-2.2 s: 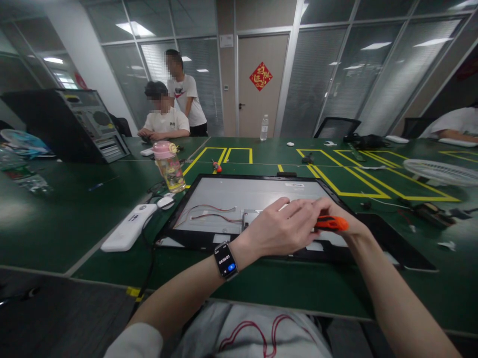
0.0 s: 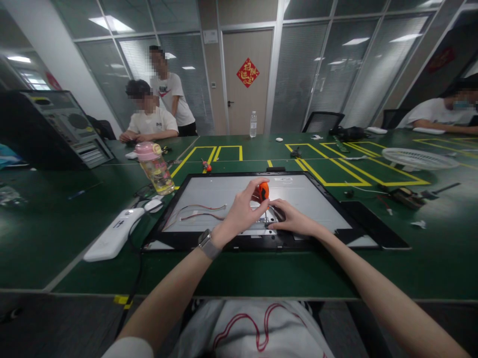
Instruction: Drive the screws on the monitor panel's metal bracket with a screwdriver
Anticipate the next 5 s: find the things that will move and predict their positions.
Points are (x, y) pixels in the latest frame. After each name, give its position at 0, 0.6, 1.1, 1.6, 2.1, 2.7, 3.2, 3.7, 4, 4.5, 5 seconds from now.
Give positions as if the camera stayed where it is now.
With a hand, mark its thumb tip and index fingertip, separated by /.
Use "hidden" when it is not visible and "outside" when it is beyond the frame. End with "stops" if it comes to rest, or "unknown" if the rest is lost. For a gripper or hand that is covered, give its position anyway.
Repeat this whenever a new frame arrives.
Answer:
left hand: (267, 200)/(268, 182) (267, 190)/(270, 186) (254, 184)/(262, 180) (253, 183)/(262, 178) (260, 189)/(263, 178) (255, 184)/(259, 179) (256, 185)/(262, 178) (260, 188)/(261, 183) (259, 187)/(261, 182) (258, 187)/(259, 181) (252, 183)/(255, 177)
right hand: (268, 227)/(263, 207) (271, 227)/(263, 207) (274, 227)/(266, 205) (274, 228)/(268, 209) (274, 227)/(268, 208) (274, 227)/(268, 208) (274, 227)/(268, 208) (277, 225)/(269, 209) (291, 209)/(287, 202) unknown

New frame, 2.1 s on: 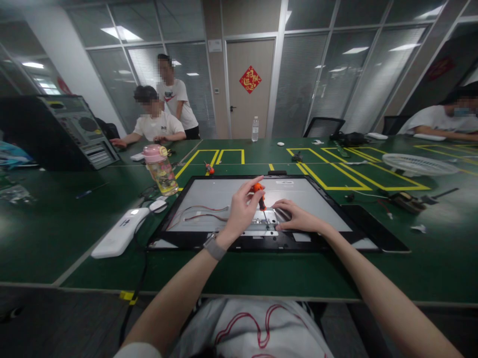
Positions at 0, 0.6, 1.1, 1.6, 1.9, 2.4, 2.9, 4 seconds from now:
orange and black screwdriver: (261, 202) (261, 203) (261, 202) (260, 203) (260, 203) (259, 202) (259, 201) (247, 193)
left hand: (263, 191)/(266, 181) (258, 186)/(262, 181) (259, 187)/(264, 181) (262, 190)/(264, 185) (261, 189)/(263, 184) (261, 189)/(262, 183) (254, 185)/(257, 179) (241, 177)/(237, 173)
right hand: (275, 229)/(269, 211) (275, 229)/(269, 211) (275, 229)/(270, 211) (279, 227)/(271, 211) (293, 212)/(289, 205) unknown

